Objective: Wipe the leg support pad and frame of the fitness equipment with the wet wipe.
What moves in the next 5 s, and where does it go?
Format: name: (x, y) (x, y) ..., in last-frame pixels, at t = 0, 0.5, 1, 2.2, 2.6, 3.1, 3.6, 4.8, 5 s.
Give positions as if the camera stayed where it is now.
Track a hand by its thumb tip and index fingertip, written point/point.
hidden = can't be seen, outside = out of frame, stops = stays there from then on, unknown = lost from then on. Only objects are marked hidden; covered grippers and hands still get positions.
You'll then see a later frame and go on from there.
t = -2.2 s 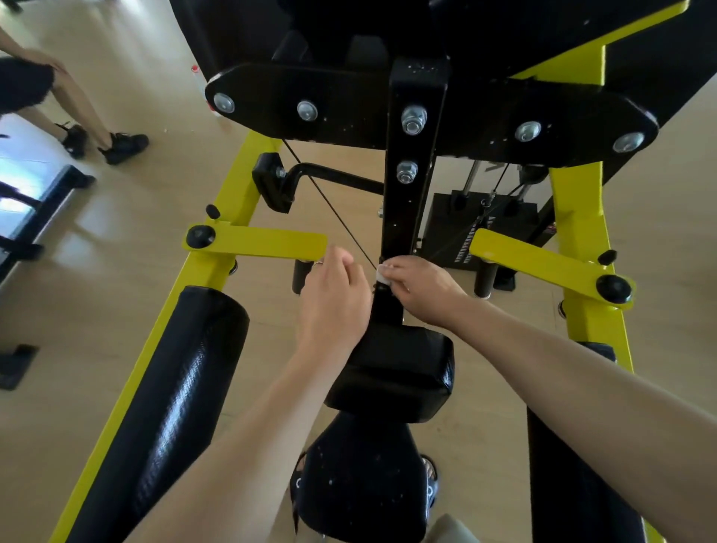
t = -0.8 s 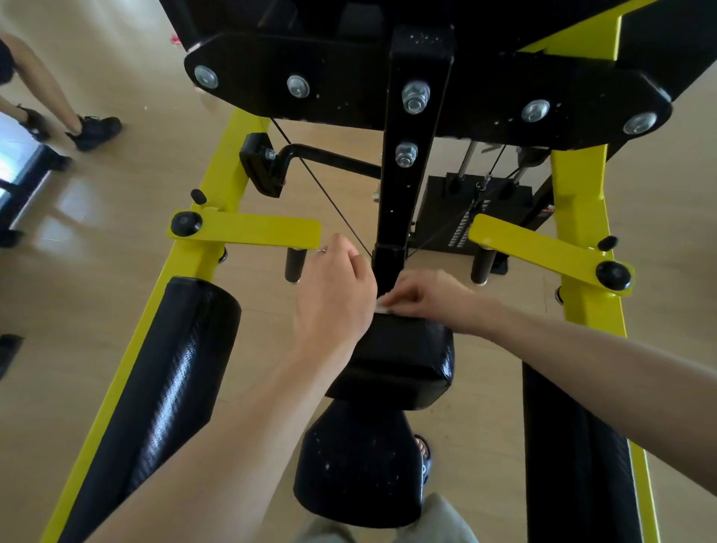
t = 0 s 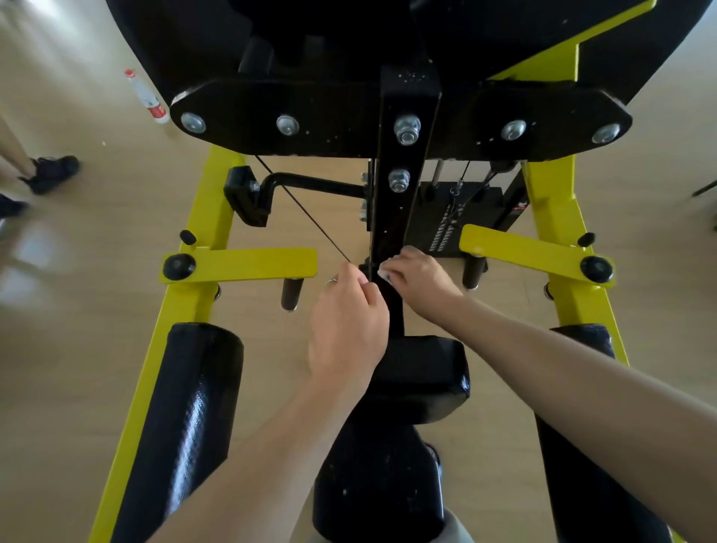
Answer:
white wet wipe: (385, 274) (386, 203) (381, 221) (415, 216) (415, 206) (353, 217) (372, 268) (410, 104) (416, 55)
left hand: (358, 277)/(365, 288) (358, 275)/(364, 285) (359, 277)/(366, 287) (356, 279)/(363, 290) (358, 276)/(364, 287) (355, 279)/(364, 291) (349, 281)/(358, 285) (333, 89)/(351, 48) (380, 95)/(389, 67)
right hand: (389, 270)/(382, 270) (402, 209)/(392, 197) (403, 225)/(389, 219) (421, 224)/(415, 214) (424, 215)/(419, 196) (374, 244)/(364, 226) (375, 269)/(371, 265) (438, 126)/(427, 114) (426, 66)/(412, 55)

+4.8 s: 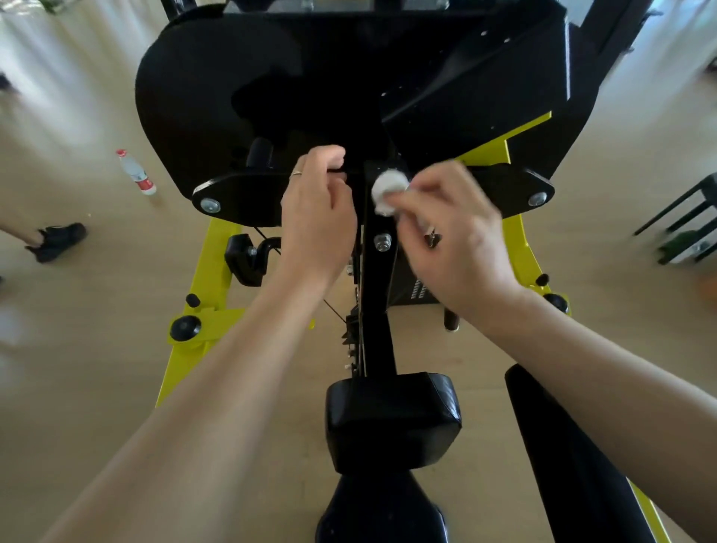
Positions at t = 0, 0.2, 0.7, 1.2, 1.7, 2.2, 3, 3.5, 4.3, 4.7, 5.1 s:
white wet wipe: (389, 190) (390, 155) (377, 156) (409, 158) (488, 194) (414, 185) (407, 237) (421, 257) (436, 232) (458, 231) (468, 231)
left hand: (329, 180)/(341, 151) (365, 183)/(370, 163) (373, 186)/(372, 169) (372, 186)/(366, 169) (416, 158)/(414, 155) (403, 160)/(406, 158) (397, 161)/(404, 156) stops
right hand: (411, 205)/(402, 196) (397, 162)/(386, 154) (386, 159)/(379, 166) (415, 168)/(405, 167) (487, 201)/(485, 180) (423, 213)/(410, 192) (416, 243)/(400, 227) (432, 261)/(418, 248) (435, 229)/(437, 223) (460, 221)/(458, 217) (470, 220)/(466, 218)

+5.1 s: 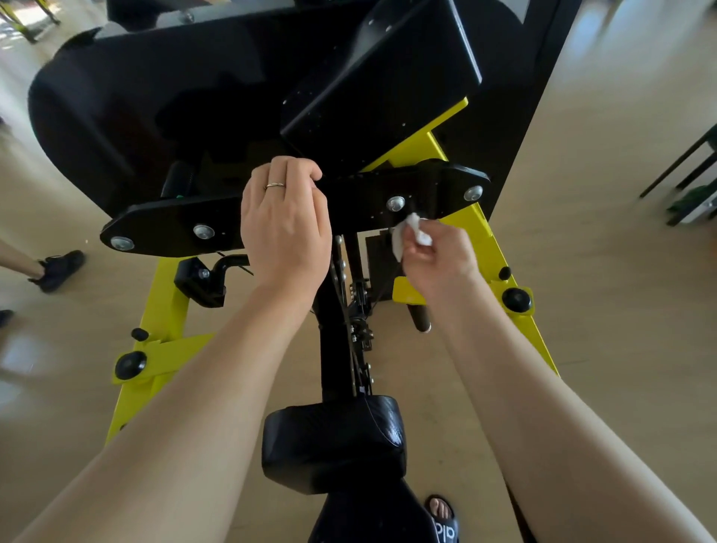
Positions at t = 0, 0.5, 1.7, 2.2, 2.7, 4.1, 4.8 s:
white wet wipe: (410, 234) (376, 241) hidden (425, 177) (458, 179) (484, 164) (387, 233)
right hand: (407, 223)/(408, 219) (373, 234)/(378, 229) (333, 204)/(312, 180) (431, 185)/(428, 163) (456, 196)/(452, 184) (491, 160)/(479, 157) (398, 228)/(390, 222)

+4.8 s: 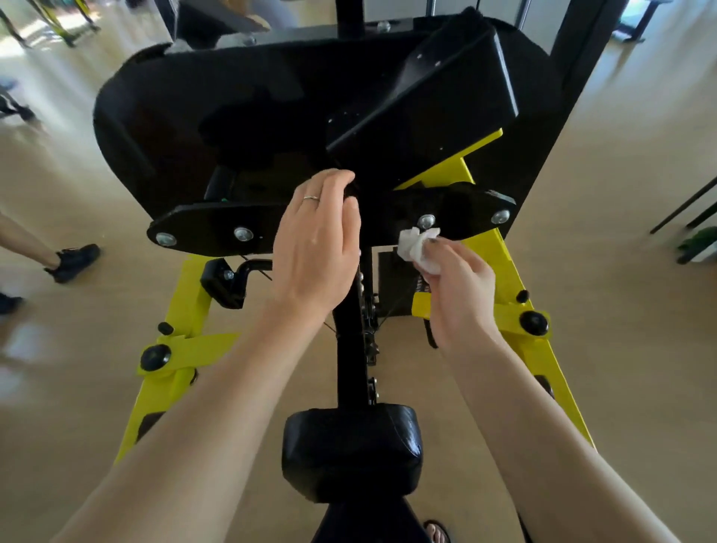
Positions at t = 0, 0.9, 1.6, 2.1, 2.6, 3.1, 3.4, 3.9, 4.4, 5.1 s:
white wet wipe: (418, 247) (263, 196) (298, 254) (214, 257) (225, 245) (213, 186) (279, 208) (162, 189) (211, 184) (371, 123)
left hand: (345, 196)/(346, 177) (265, 204)/(261, 204) (300, 254)/(298, 251) (223, 251)/(221, 252) (211, 245)/(209, 244) (226, 212)/(234, 205) (271, 248)/(273, 240) (149, 206)/(152, 199) (194, 199)/(193, 193) (378, 101)/(350, 85)
right hand: (429, 243)/(422, 237) (321, 198)/(323, 178) (323, 195)/(323, 175) (324, 194)/(323, 176) (324, 195)/(324, 175) (325, 194)/(324, 176) (326, 194)/(326, 176) (326, 195)/(324, 177) (326, 194)/(324, 178) (381, 101)/(370, 92)

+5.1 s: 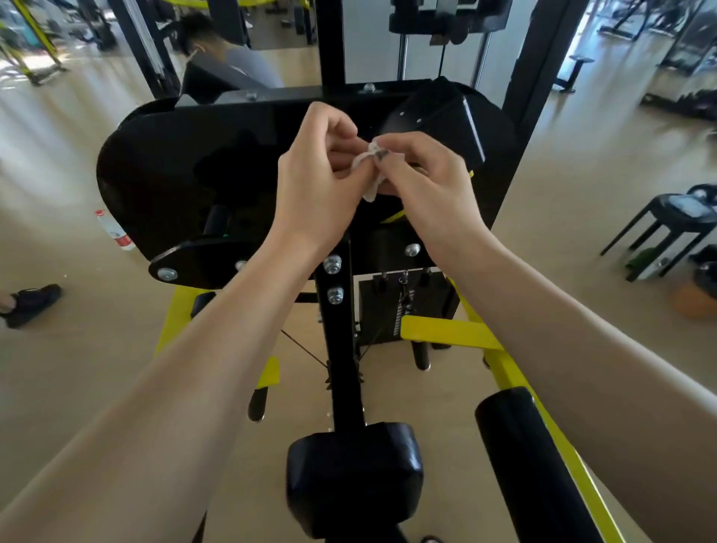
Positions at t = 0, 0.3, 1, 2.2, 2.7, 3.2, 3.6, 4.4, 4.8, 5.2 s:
white wet wipe: (371, 168) (430, 78) (380, 124) (343, 139) (371, 113) (424, 99) (471, 87) (494, 132) (459, 171) (391, 203)
left hand: (378, 151)/(353, 138) (385, 142)/(369, 112) (302, 196)/(309, 183) (303, 203)/(319, 192) (310, 199)/(315, 176) (319, 199)/(326, 169) (317, 200)/(323, 168) (321, 199)/(329, 169) stops
right hand: (380, 151)/(370, 144) (442, 66)/(437, 58) (391, 115)/(394, 121) (347, 128)/(349, 122) (394, 92)/(397, 98) (395, 96)/(401, 102) (475, 84)/(478, 106) (500, 131)/(493, 144) (448, 176)/(456, 180) (384, 204)/(381, 216)

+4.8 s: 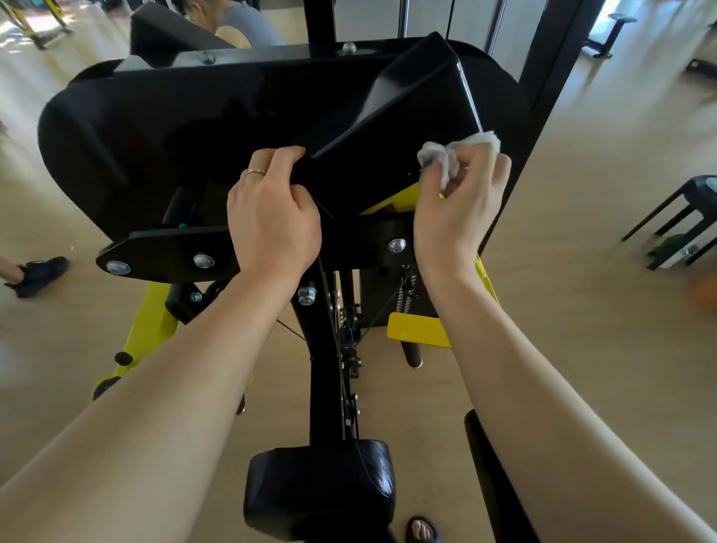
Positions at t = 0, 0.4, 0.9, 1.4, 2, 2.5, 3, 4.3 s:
white wet wipe: (451, 156) (370, 192) (353, 185) (317, 150) (406, 159) (345, 192) (280, 184) (318, 154)
left hand: (284, 187)/(298, 151) (285, 186)/(297, 151) (283, 185)/(293, 148) (275, 189)/(280, 151) (269, 197)/(278, 153) (272, 197)/(281, 157) (260, 188)/(262, 153) (242, 197)/(240, 180)
right hand: (438, 162)/(448, 167) (362, 194)/(359, 207) (344, 192)/(350, 200) (317, 162)/(321, 169) (411, 158)/(407, 167) (345, 196)/(342, 203) (304, 186)/(307, 192) (332, 142)/(318, 137)

